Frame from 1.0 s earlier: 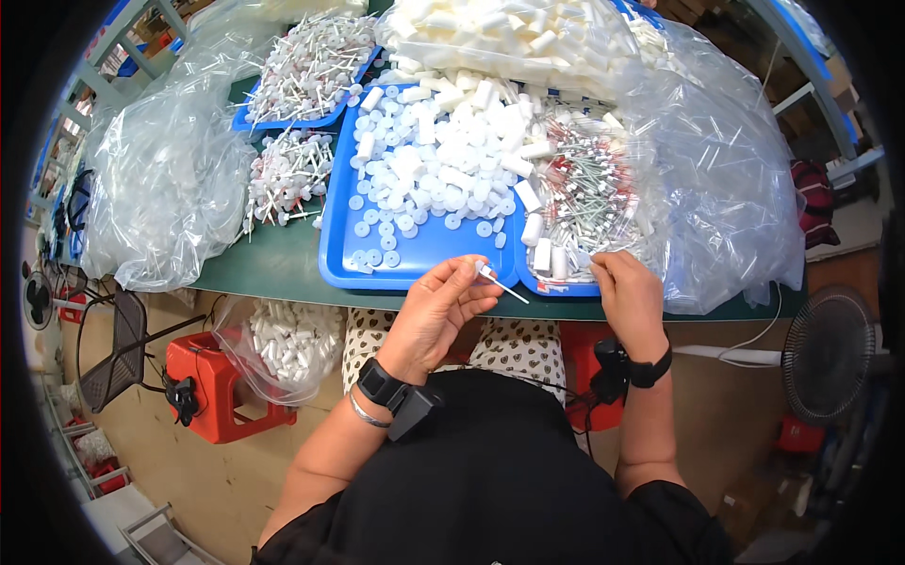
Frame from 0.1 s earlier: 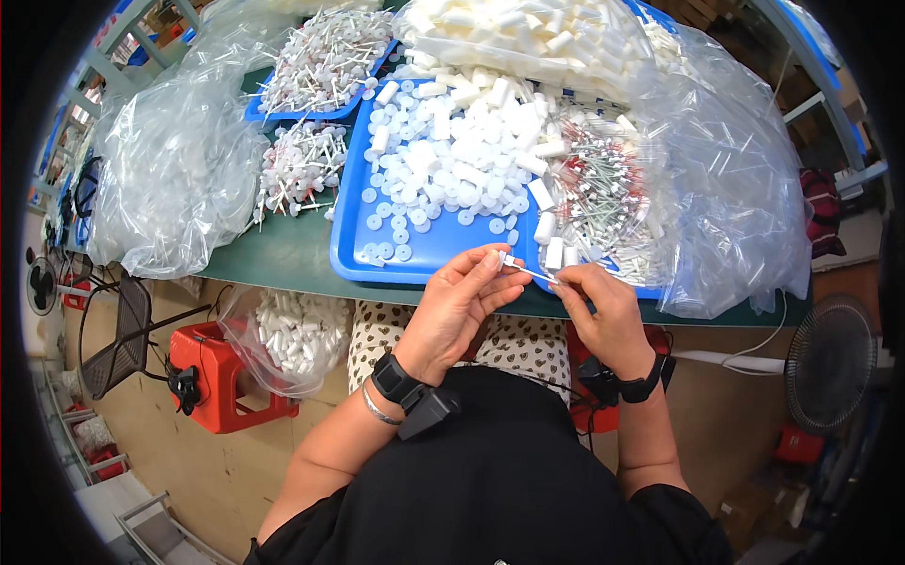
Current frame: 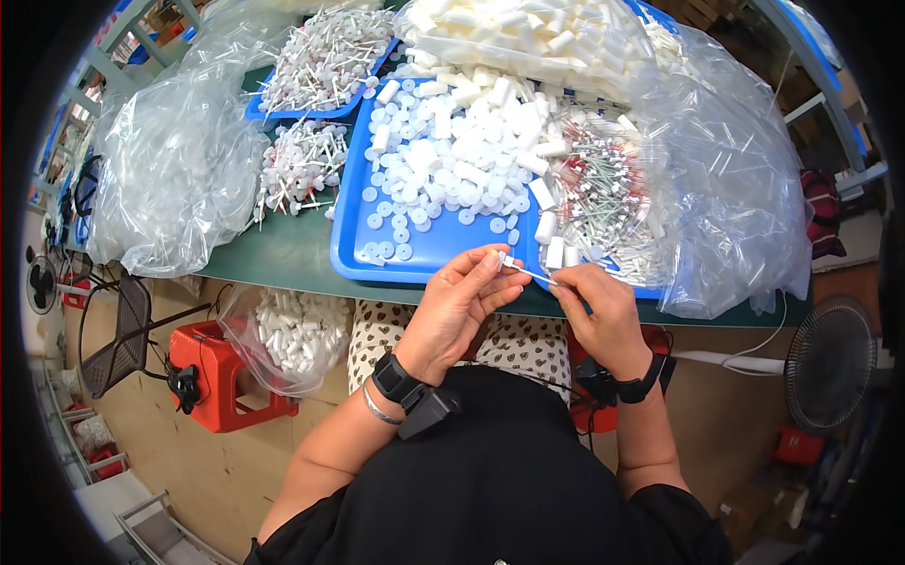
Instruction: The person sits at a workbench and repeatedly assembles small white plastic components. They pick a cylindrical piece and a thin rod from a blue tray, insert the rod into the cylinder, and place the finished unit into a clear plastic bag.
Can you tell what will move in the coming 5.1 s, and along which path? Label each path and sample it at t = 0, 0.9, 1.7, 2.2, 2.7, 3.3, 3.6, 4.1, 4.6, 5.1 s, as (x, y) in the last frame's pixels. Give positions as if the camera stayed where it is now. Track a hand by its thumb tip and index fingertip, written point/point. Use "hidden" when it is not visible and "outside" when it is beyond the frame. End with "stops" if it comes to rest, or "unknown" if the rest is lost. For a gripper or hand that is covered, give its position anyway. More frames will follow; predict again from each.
thin rod with white head and disc: (527, 271) (488, 253) hidden hidden hidden hidden hidden hidden hidden hidden
small translucent plastic disc: hidden hidden hidden (515, 259) (507, 273) (519, 278) (522, 278) (495, 258) stops
thin rod with white head and red tip: hidden hidden hidden (599, 262) (576, 269) (550, 289) (542, 288) (517, 276) (525, 273) (528, 269)
left hand: (490, 254)/(506, 250) (451, 238)/(460, 227) (497, 243)/(502, 220) (503, 261)/(520, 249) (495, 263)/(517, 261) (510, 272)/(526, 269) (511, 280)/(529, 275) (484, 254)/(504, 254) (487, 255)/(505, 251) (495, 257)/(508, 246)
right hand: (559, 290)/(563, 281) (547, 276)/(539, 268) (619, 246)/(621, 244) (599, 264)/(595, 256) (571, 273)/(568, 263) (548, 290)/(550, 284) (541, 295)/(539, 289) (598, 268)/(595, 256) (611, 258)/(614, 256) (556, 284)/(559, 277)

